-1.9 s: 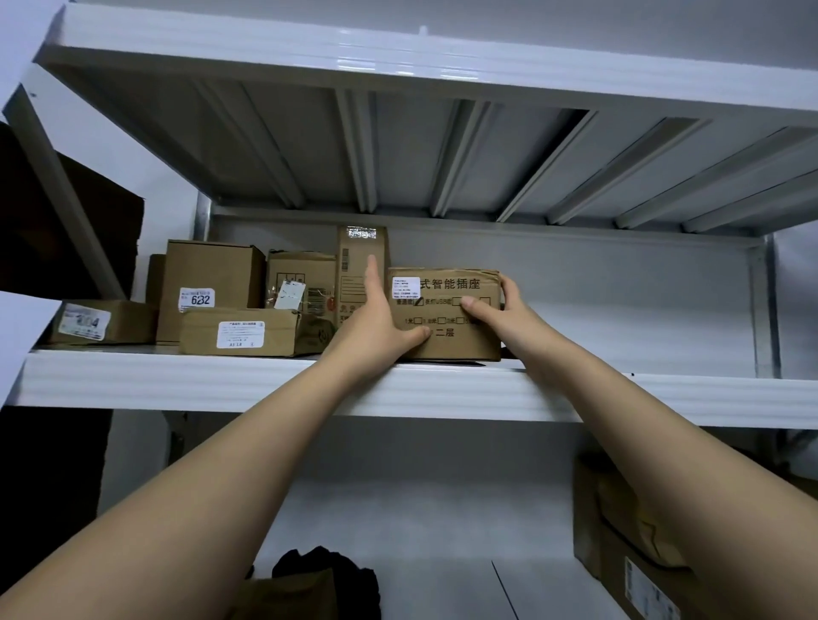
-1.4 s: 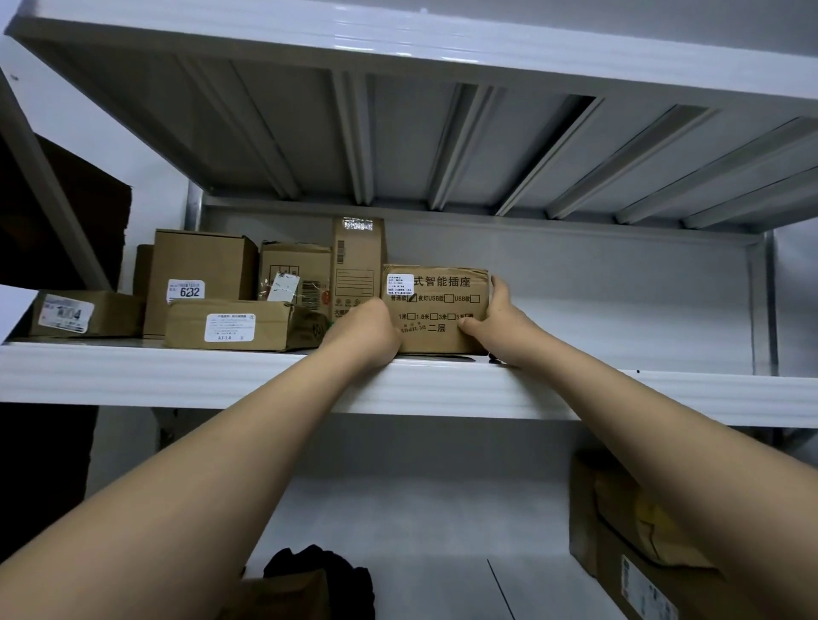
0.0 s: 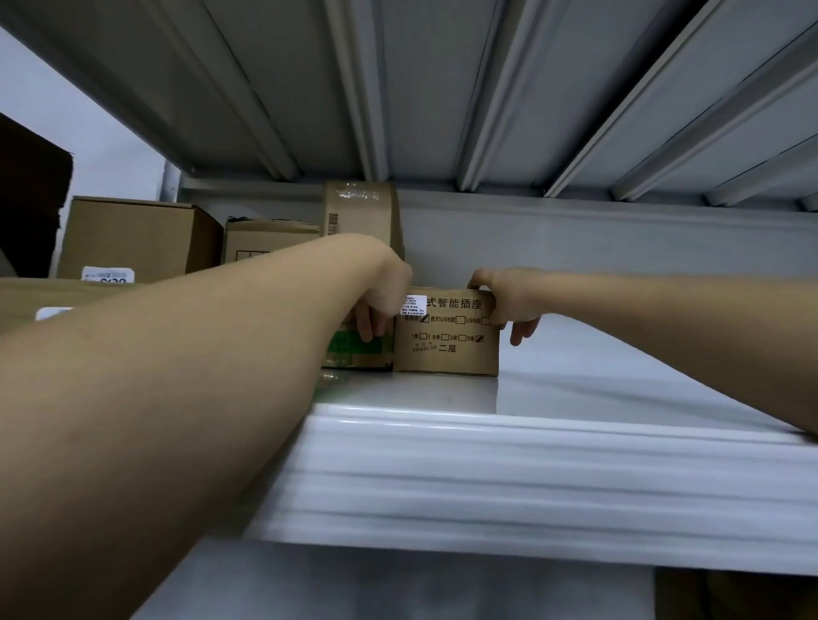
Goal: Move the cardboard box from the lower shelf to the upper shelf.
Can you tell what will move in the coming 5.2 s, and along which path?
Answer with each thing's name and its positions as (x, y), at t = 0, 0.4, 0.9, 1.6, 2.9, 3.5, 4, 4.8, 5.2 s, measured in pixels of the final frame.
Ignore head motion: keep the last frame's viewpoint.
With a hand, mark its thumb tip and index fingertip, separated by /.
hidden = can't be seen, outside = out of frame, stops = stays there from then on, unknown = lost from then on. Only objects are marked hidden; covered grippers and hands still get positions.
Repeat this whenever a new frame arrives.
small cardboard box with Chinese print: (446, 331) (449, 332) (446, 332) (445, 332) (418, 310) stops
left hand: (382, 314)/(390, 309) (375, 314)/(377, 332) (375, 323)/(375, 323) (390, 324)/(383, 329) outside outside outside/(785, 619) (805, 593)/(777, 601) outside/(788, 589)
right hand: (497, 308)/(471, 290) (496, 305)/(462, 294) (481, 351)/(476, 326) (474, 347)/(470, 334) outside outside outside outside outside

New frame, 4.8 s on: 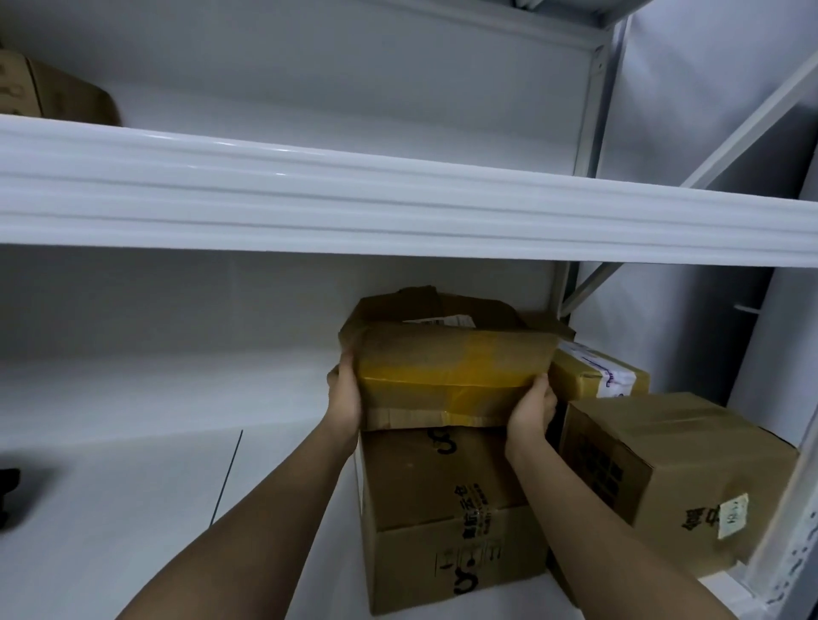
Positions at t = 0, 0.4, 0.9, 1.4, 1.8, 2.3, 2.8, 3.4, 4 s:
crumpled box with yellow tape marked 7936: (447, 363) (439, 372) (249, 410) hidden hidden outside outside outside outside
left hand: (346, 347)/(354, 358) (326, 357)/(320, 344) (247, 409)/(239, 353) outside outside outside outside outside/(12, 510) outside/(38, 522)
right hand: (545, 374)/(547, 383) (541, 377)/(540, 379) (506, 382)/(507, 385) (346, 415)/(363, 421) (281, 437)/(296, 454) (282, 443)/(290, 443) (281, 405)/(301, 393) (213, 410)/(306, 358) (180, 389)/(237, 343)

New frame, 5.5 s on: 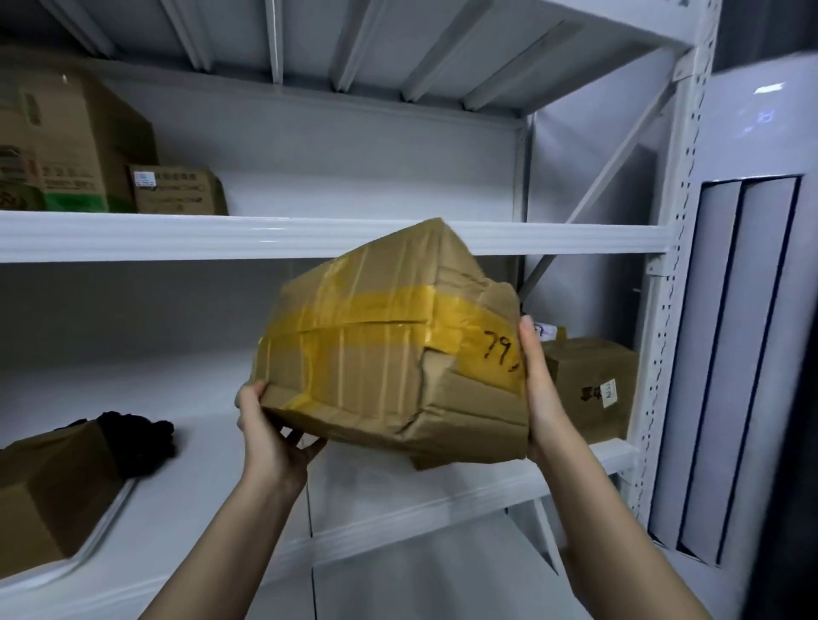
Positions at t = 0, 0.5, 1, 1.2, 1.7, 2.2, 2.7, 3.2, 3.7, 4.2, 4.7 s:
crumpled box with yellow tape marked 7936: (390, 345) (402, 288) (435, 153) (416, 129) (351, 105) (325, 139) (299, 160) (277, 179) (265, 183) stops
left hand: (266, 381)/(283, 381) (210, 330)/(215, 346) (187, 66)/(152, 84) (189, 47)/(172, 64) (214, 117)/(210, 120) (213, 97)/(256, 134) (200, 75)/(226, 130) (240, 150)/(220, 111) (232, 159)/(224, 129) (231, 157)/(215, 121) (243, 173)/(220, 126)
right hand: (516, 317)/(469, 329) (549, 313)/(535, 325) (517, 265)/(523, 251) (540, 162)/(496, 171) (460, 73)/(405, 94) (350, 91)/(323, 123) (288, 119)/(305, 150) (271, 152)/(304, 130) (267, 168)/(277, 154) (266, 168)/(287, 161) (264, 185)/(295, 164)

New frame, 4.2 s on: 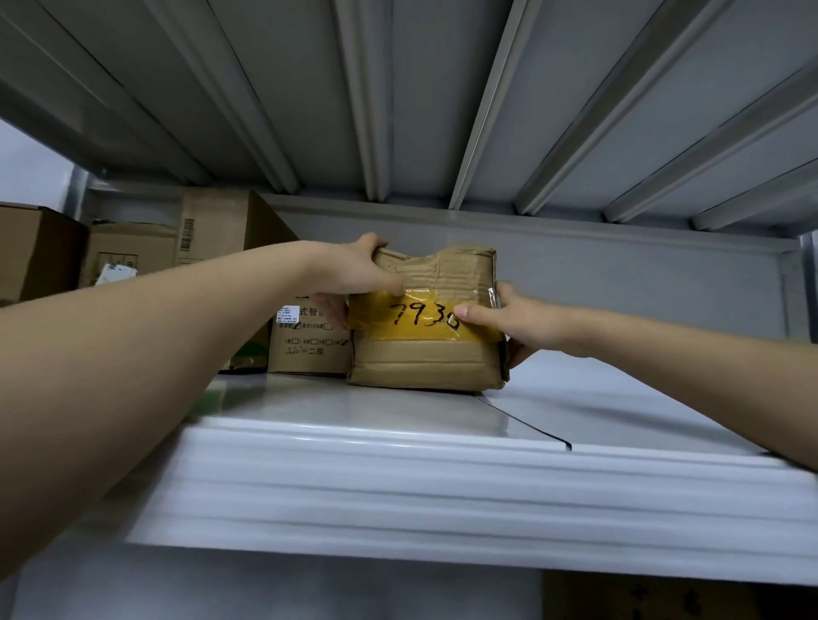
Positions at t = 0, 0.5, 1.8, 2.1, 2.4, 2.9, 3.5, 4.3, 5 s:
left hand: (403, 289)/(389, 243) (417, 313)/(394, 249) (415, 306)/(359, 231) (500, 334)/(435, 255) (568, 341)/(520, 347) outside/(785, 376) outside outside outside
right hand: (452, 307)/(475, 294) (443, 330)/(484, 298) (488, 348)/(532, 319) (524, 349)/(558, 317) (636, 358)/(618, 367) outside outside outside outside

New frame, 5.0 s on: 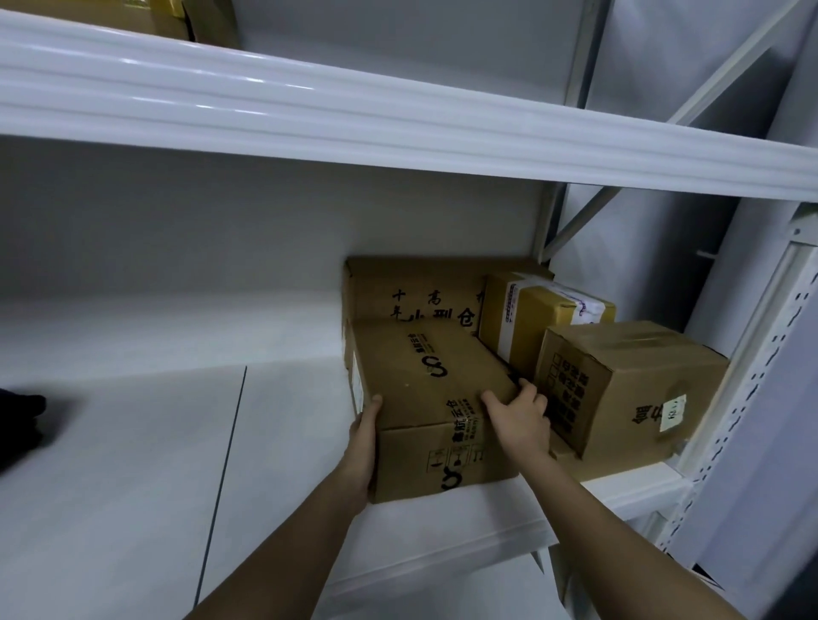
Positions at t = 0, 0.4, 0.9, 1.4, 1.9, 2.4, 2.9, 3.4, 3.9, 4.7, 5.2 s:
long cardboard box labeled 4001: (432, 403) (428, 409) (391, 405) (399, 406) (350, 430) (330, 446) (335, 435) (332, 427) (318, 442) (310, 451) (309, 459)
left hand: (385, 389)/(389, 408) (356, 397)/(368, 408) (321, 390)/(305, 379) (370, 393)/(359, 365) (254, 375)/(269, 353) (169, 361)/(188, 387) (233, 400)/(168, 390) (185, 347)/(220, 350) (245, 333)/(168, 367) (238, 408)/(246, 394) (232, 457)/(304, 457)
right hand: (482, 389)/(521, 377) (481, 398)/(512, 390) (477, 410)/(476, 412) (484, 436)/(461, 452) (411, 465)/(388, 496) (336, 511)/(332, 545) (451, 333)/(454, 338) (467, 367)/(462, 359) (445, 389)/(434, 372) (387, 456)/(379, 424) (378, 445)/(357, 440)

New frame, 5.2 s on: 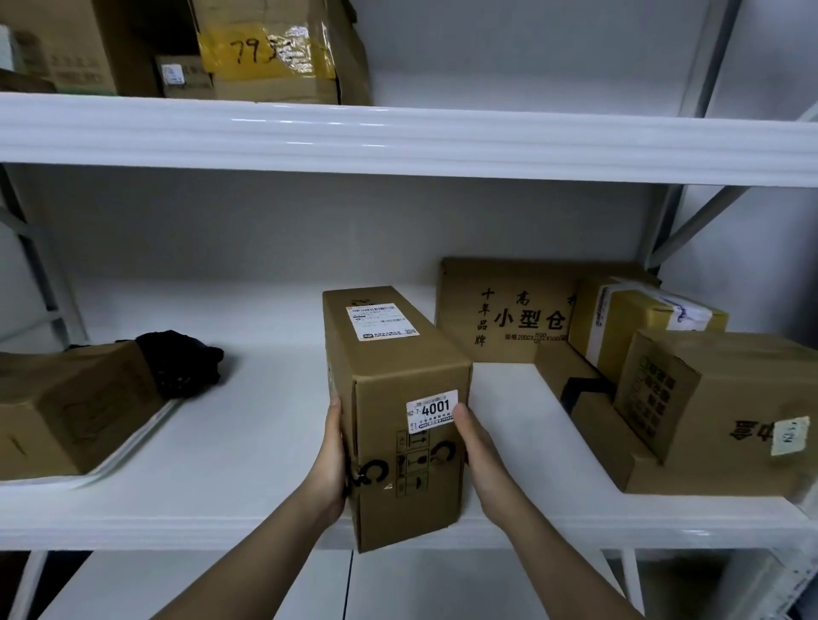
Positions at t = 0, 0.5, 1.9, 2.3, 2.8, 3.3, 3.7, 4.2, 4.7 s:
long cardboard box labeled 4001: (396, 412) (351, 439) (752, 519) hidden hidden outside outside outside outside
left hand: (343, 393)/(393, 405) (283, 375)/(320, 356) unknown
right hand: (451, 403)/(434, 397) (390, 414)/(395, 397) unknown

